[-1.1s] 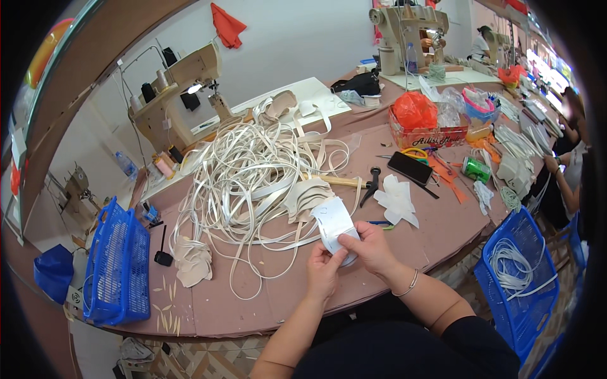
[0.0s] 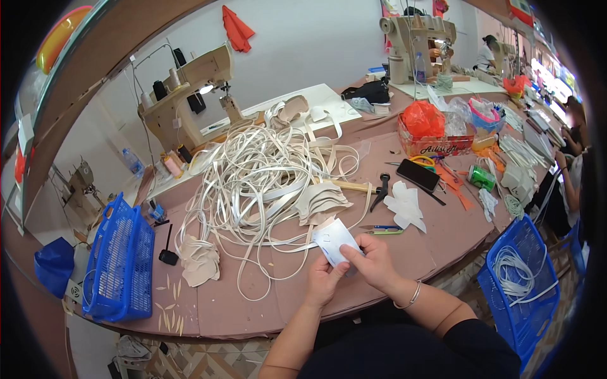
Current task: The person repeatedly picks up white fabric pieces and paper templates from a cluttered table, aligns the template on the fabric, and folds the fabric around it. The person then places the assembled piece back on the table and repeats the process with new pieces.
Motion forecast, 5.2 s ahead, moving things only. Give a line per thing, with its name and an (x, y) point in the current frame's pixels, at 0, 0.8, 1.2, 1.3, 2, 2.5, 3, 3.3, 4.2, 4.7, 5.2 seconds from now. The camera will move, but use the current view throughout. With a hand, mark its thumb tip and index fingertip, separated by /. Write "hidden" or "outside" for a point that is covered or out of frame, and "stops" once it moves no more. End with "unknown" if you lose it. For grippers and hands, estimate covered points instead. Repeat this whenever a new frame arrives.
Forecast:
fabric piece with white paper template: (336, 243) (339, 247) (319, 249) (320, 245) (319, 241) (337, 232) (336, 240) (322, 249) (201, 278) stops
left hand: (344, 265)/(341, 248) (360, 255)/(359, 246) (324, 254)/(327, 241) (322, 253)/(325, 240) (318, 243)/(317, 231) (343, 262)/(338, 259) (346, 260)/(342, 258) (328, 265)/(325, 263) (295, 243)/(283, 231) (326, 218)/(321, 199) (323, 223)/(325, 214)
right hand: (341, 251)/(345, 255) (348, 212)/(347, 222) (337, 239)/(334, 245) (338, 241)/(335, 246) (336, 242)/(333, 239) (346, 230)/(341, 229) (351, 219)/(346, 219) (353, 210)/(345, 213) (340, 197)/(336, 190) (322, 183)/(321, 182) (341, 154)/(341, 155)

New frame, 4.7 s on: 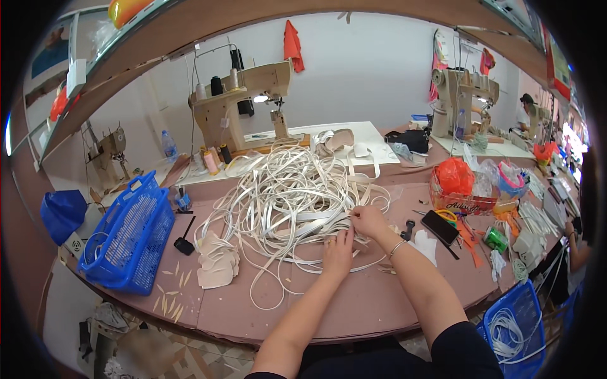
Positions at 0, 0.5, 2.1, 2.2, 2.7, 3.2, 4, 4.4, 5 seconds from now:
stack of beige fabric pieces: (349, 233) (357, 232) (355, 217) (368, 224) (354, 235) stops
beige cut fabric piece: hidden hidden hidden hidden (396, 199) (367, 296) stops
beige cut fabric piece: hidden hidden hidden hidden (322, 223) (356, 250) (350, 259) (348, 263) (348, 264)
left hand: (350, 249)/(351, 230) (347, 253)/(351, 245) (358, 227)/(353, 225) (352, 234)/(348, 235) (327, 241)/(322, 244) (351, 262)/(343, 252) (347, 271)/(343, 257) stops
right hand: (354, 216)/(353, 215) (377, 193)/(377, 194) (365, 231)/(364, 228) (366, 232)/(366, 230) (404, 210)/(405, 208) (365, 249)/(359, 253) (355, 277)/(354, 268) (355, 272)/(356, 264) (353, 271)/(356, 266)

